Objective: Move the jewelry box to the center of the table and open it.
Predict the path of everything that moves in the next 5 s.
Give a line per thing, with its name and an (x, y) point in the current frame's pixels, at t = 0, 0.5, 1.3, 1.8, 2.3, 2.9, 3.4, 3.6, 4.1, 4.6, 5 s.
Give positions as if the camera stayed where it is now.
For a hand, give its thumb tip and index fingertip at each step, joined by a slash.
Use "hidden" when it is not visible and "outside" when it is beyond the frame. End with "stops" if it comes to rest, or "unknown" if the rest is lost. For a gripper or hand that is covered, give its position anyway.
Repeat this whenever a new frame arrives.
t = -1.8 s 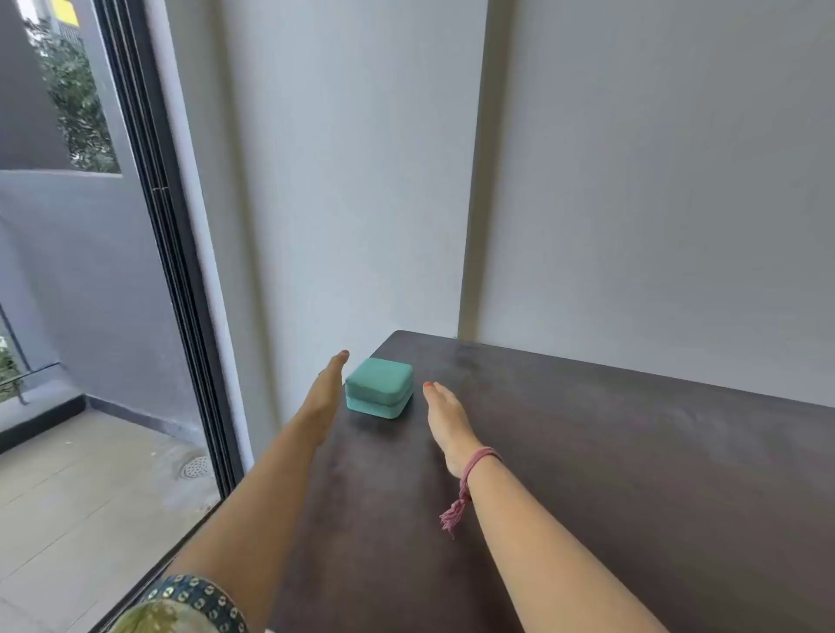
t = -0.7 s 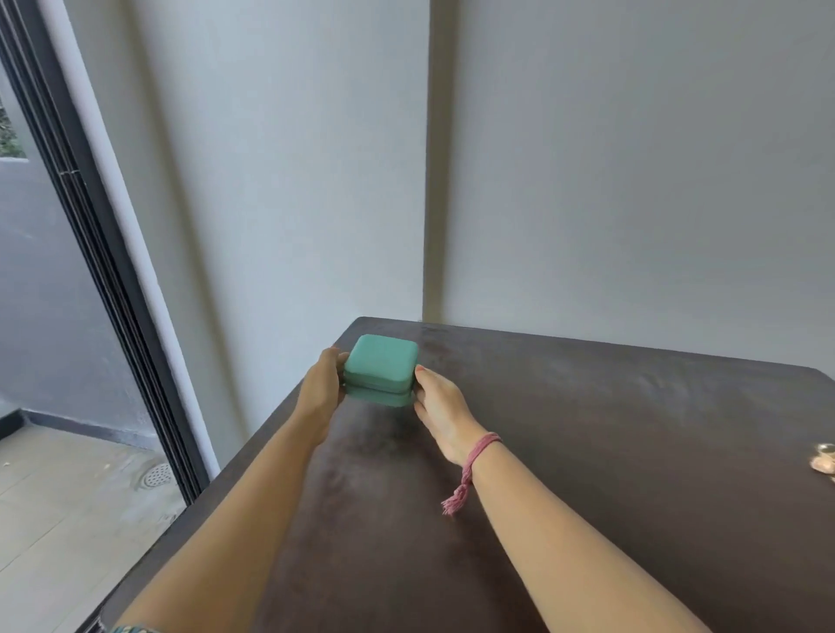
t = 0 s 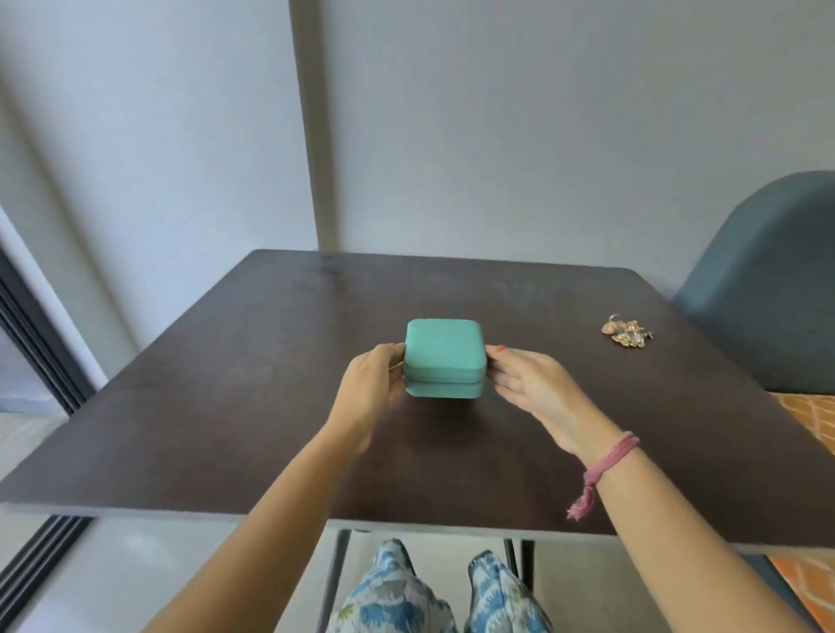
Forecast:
turquoise jewelry box: (445, 358) (468, 414) stops
left hand: (393, 353)/(421, 352) (406, 411)/(431, 403) (462, 461)/(458, 366) (463, 462)/(459, 370) (463, 462)/(458, 370) (463, 461)/(457, 370) (466, 460)/(459, 370) (465, 462)/(458, 371) (461, 489)/(425, 365) (458, 452)/(425, 455) (410, 429)/(411, 432)
right hand: (492, 351)/(475, 348) (526, 414)/(507, 405) (490, 383)/(465, 376) (494, 386)/(475, 386) (493, 386)/(473, 388) (492, 377)/(479, 383) (531, 438)/(521, 448) (510, 468)/(502, 457) (513, 418)/(507, 418) (481, 403)/(471, 370) (481, 406)/(470, 374)

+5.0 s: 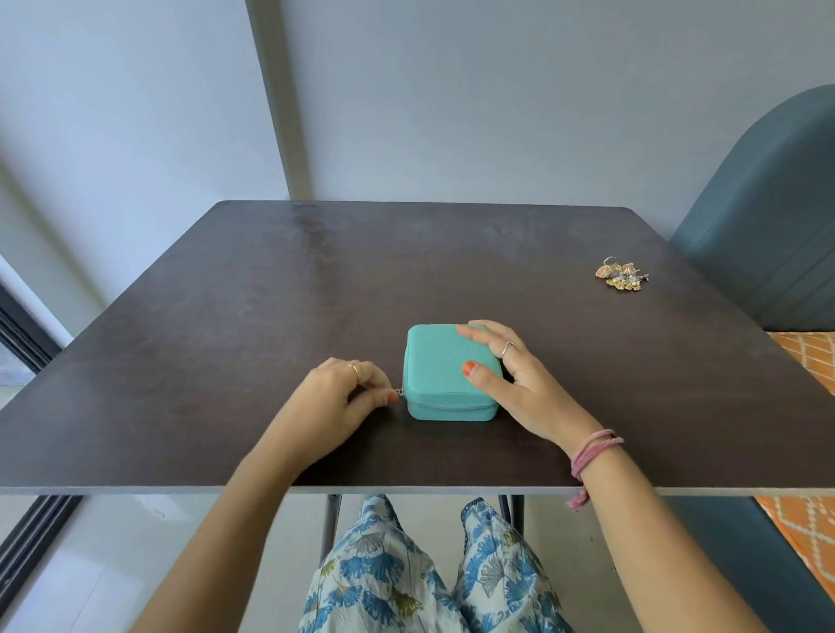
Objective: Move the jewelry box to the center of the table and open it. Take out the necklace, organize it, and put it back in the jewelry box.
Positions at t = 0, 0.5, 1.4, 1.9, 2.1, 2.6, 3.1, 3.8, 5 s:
turquoise jewelry box: (451, 372) (452, 372) (454, 372) (452, 349) (451, 347) (444, 348) (448, 349) (437, 346) (469, 361)
beaded chain necklace with pearl: hidden hidden hidden (469, 351) (469, 351) (469, 351) (469, 346) (460, 317) (563, 258)
left hand: (392, 392)/(393, 395) (406, 326)/(414, 326) (401, 312)/(405, 294) (411, 323)/(395, 296) (403, 317)/(399, 304) (408, 328)/(416, 284) (410, 333)/(414, 291) (403, 326)/(409, 289) (477, 273)/(489, 247)
right hand: (467, 365)/(455, 331) (466, 366)/(456, 330) (484, 383)/(473, 322) (498, 253)/(477, 309) (496, 267)/(483, 319) (483, 291)/(486, 288) (474, 298)/(476, 296) (482, 244)/(483, 247) (563, 153)/(560, 145)

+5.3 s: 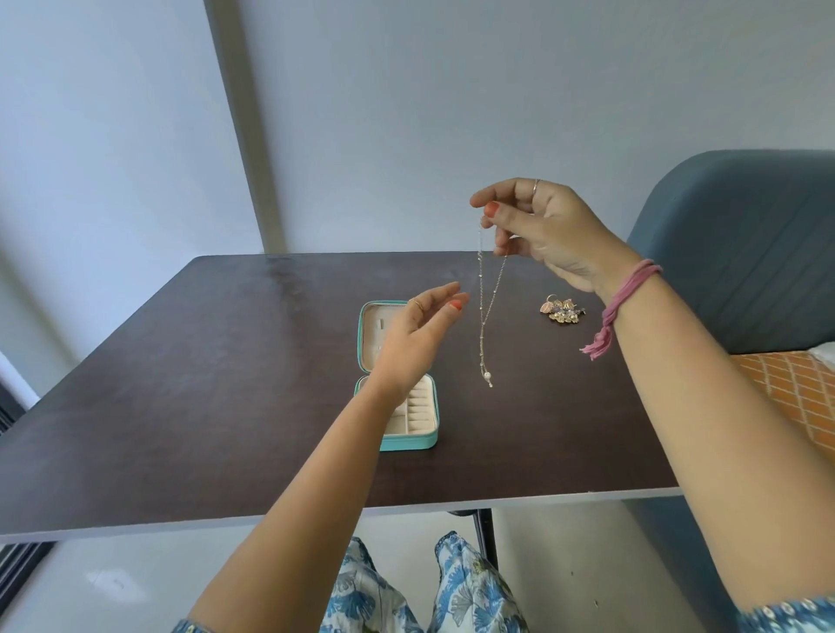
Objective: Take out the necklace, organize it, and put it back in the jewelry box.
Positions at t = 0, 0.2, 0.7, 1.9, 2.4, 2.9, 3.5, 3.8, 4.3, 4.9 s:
beaded chain necklace with pearl: (487, 303) (483, 294) (504, 283) (500, 360) (477, 390) (476, 392) (474, 395) (475, 395) (466, 405) (466, 405)
left hand: (457, 303)/(460, 287) (457, 294)/(477, 284) (478, 324)/(484, 324) (487, 420)/(485, 418) (498, 436)/(493, 448) (502, 437)/(492, 443) (502, 446)/(491, 444) (507, 452)/(489, 444) (357, 386)/(348, 374) (348, 392)/(340, 378)
right hand: (486, 210)/(473, 206) (493, 217)/(470, 205) (521, 216)/(489, 186) (502, 296)/(496, 292) (469, 342)/(463, 336) (459, 349)/(457, 341) (458, 351)/(452, 343) (464, 346)/(454, 340) (446, 297)/(442, 292) (393, 387)/(396, 390)

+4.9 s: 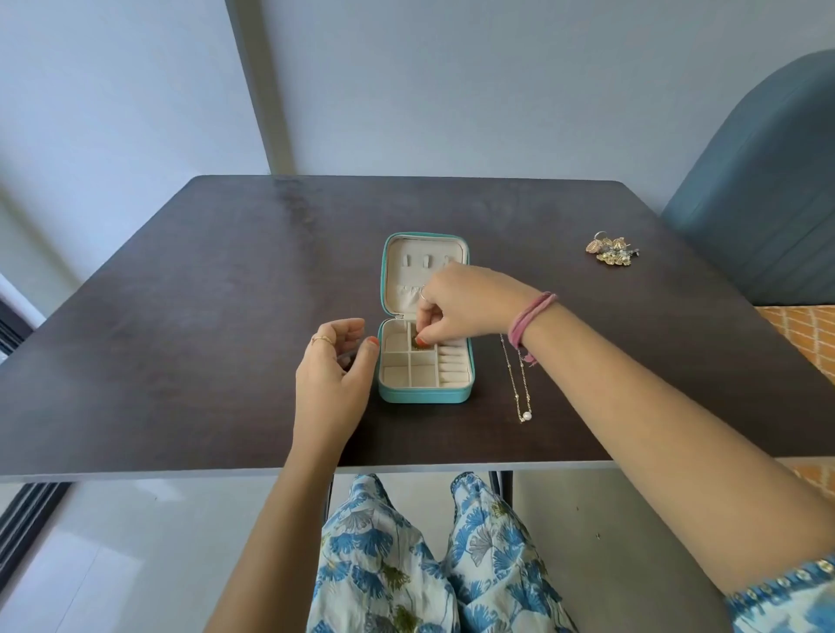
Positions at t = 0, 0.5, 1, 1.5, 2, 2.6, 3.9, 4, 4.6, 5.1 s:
gold necklace with heart pendant: (421, 343) (420, 345) (430, 285) (453, 308) (470, 304) (500, 298) (566, 296) (575, 293) (608, 261) (627, 279)
left hand: (370, 336)/(361, 320) (369, 332)/(355, 314) (420, 295)/(451, 315) (441, 281)/(463, 283) (465, 274)/(495, 278) (498, 345)/(519, 345) (536, 378)/(547, 371) (534, 376)/(545, 369) (527, 365)/(536, 358) (546, 377)/(559, 379)
right hand: (420, 332)/(424, 335) (421, 337)/(421, 339) (427, 275)/(438, 284) (448, 312)/(460, 318) (450, 251)/(435, 296) (479, 198)/(463, 201) (569, 188)/(554, 166) (574, 192)/(553, 166) (607, 129)/(586, 99) (621, 127)/(605, 112)

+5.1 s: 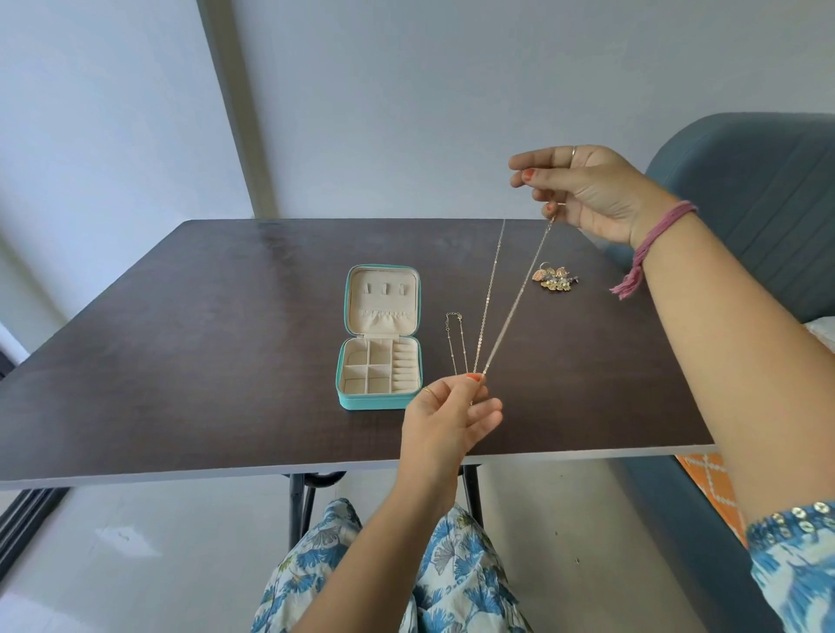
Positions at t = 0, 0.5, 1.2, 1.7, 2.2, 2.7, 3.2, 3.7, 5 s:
beaded chain necklace with pearl: (457, 346) (457, 346) (457, 346) (457, 346) (457, 346) (457, 346) (457, 346) (457, 346) (461, 363)
gold necklace with heart pendant: (506, 287) (532, 333) (514, 350) (508, 344) (509, 345) (510, 348) (503, 360) stops
left hand: (475, 377)/(487, 379) (511, 403)/(518, 408) (524, 415)/(522, 419) (524, 403)/(525, 409) (530, 403)/(529, 409) (534, 407)/(528, 405) (519, 408)/(511, 388) (434, 398)/(439, 395) (409, 391)/(416, 394)
right hand: (524, 178)/(511, 167) (515, 241)/(510, 230) (484, 292)/(485, 292) (473, 296)/(473, 293) (473, 296)/(472, 293) (472, 297)/(472, 293) (476, 296)/(475, 293) (504, 287)/(496, 284) (457, 307)/(459, 318)

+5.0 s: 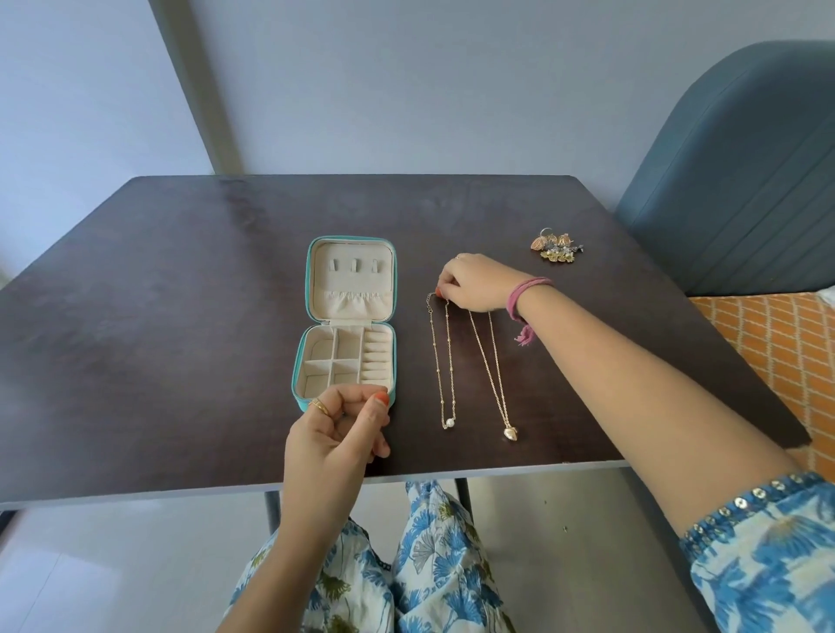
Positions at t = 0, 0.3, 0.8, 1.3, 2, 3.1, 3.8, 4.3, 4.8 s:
beaded chain necklace with pearl: (442, 360) (443, 337) (399, 294) (261, 230) (294, 257) (172, 276) (220, 292) (199, 293) (204, 292)
left hand: (378, 399)/(385, 403) (377, 380)/(384, 382) (387, 131)/(440, 191) (215, 60)/(244, 71) (333, 186)/(385, 220) (284, 199)/(322, 200) (304, 205)/(297, 257) (273, 195)/(341, 229) (336, 205)/(315, 257)
right hand: (442, 285)/(446, 298) (448, 241)/(444, 250) (407, 134)/(404, 149) (371, 227)/(360, 237) (362, 142)/(368, 183) (316, 273)/(301, 268) (337, 254)/(307, 242) (327, 285)/(322, 270) (335, 255)/(321, 248)

